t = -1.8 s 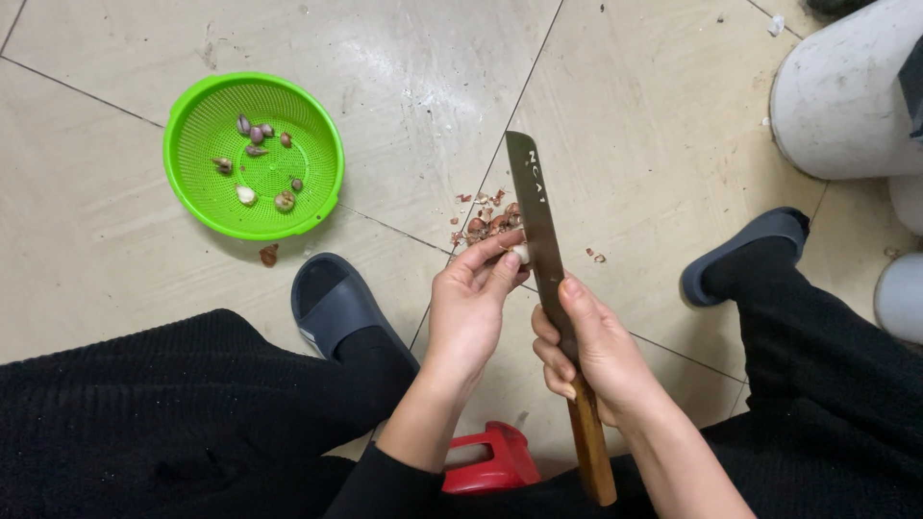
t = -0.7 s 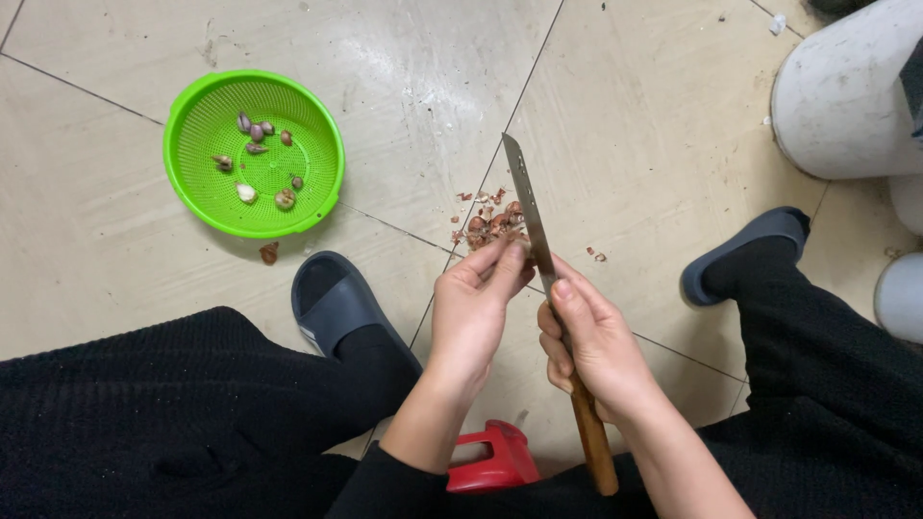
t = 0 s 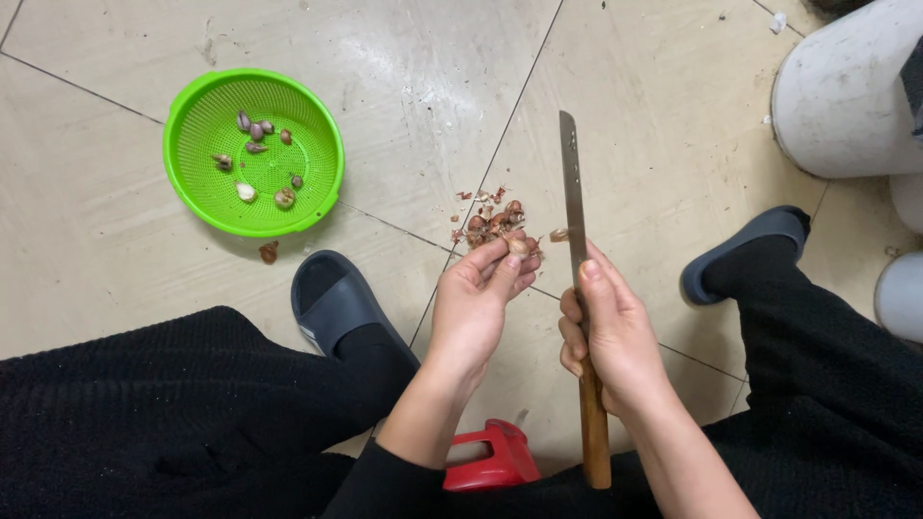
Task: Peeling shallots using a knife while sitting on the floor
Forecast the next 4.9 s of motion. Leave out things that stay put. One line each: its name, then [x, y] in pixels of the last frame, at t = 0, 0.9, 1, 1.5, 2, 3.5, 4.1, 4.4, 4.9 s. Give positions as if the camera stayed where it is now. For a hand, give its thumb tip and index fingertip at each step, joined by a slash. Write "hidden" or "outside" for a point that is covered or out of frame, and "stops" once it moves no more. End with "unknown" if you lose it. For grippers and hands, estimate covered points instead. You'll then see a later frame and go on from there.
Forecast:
long knife with wooden handle: [583, 300] [580, 307] [581, 310] [554, 309] [562, 308] [561, 308] [566, 310] [570, 303] [548, 309]
left hand: [514, 257]/[516, 234] [526, 265]/[519, 235] [520, 257]/[521, 234] [520, 255]/[514, 234] [523, 252]/[521, 235] [521, 252]/[524, 233] [501, 248]/[516, 229] [487, 240]/[508, 221] [502, 248]/[509, 240]
right hand: [591, 263]/[576, 233] [588, 261]/[561, 249] [590, 258]/[560, 261] [556, 286]/[542, 244] [568, 272]/[544, 242] [565, 274]/[542, 245] [578, 267]/[540, 290] [570, 266]/[562, 229] [538, 299]/[540, 244]

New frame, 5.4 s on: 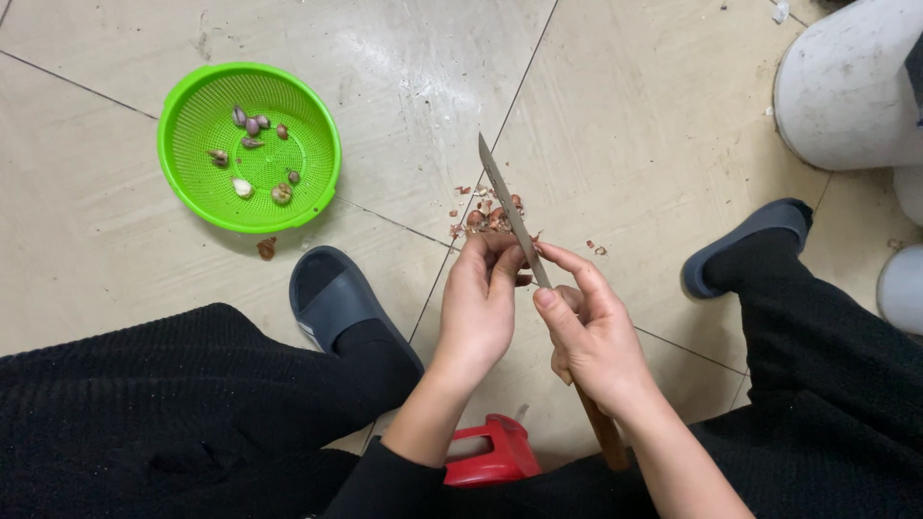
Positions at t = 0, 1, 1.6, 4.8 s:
long knife with wooden handle: [551, 303] [596, 341] [609, 373] outside
green plastic colander: [249, 147] [249, 147] [304, 171] hidden
small pale shallot: [519, 254] [284, 220] hidden hidden
left hand: [517, 250]/[522, 242] [277, 224]/[276, 220] [328, 246]/[294, 239] unknown
right hand: [542, 292]/[541, 246] [602, 290]/[576, 311] [591, 357]/[581, 344] outside

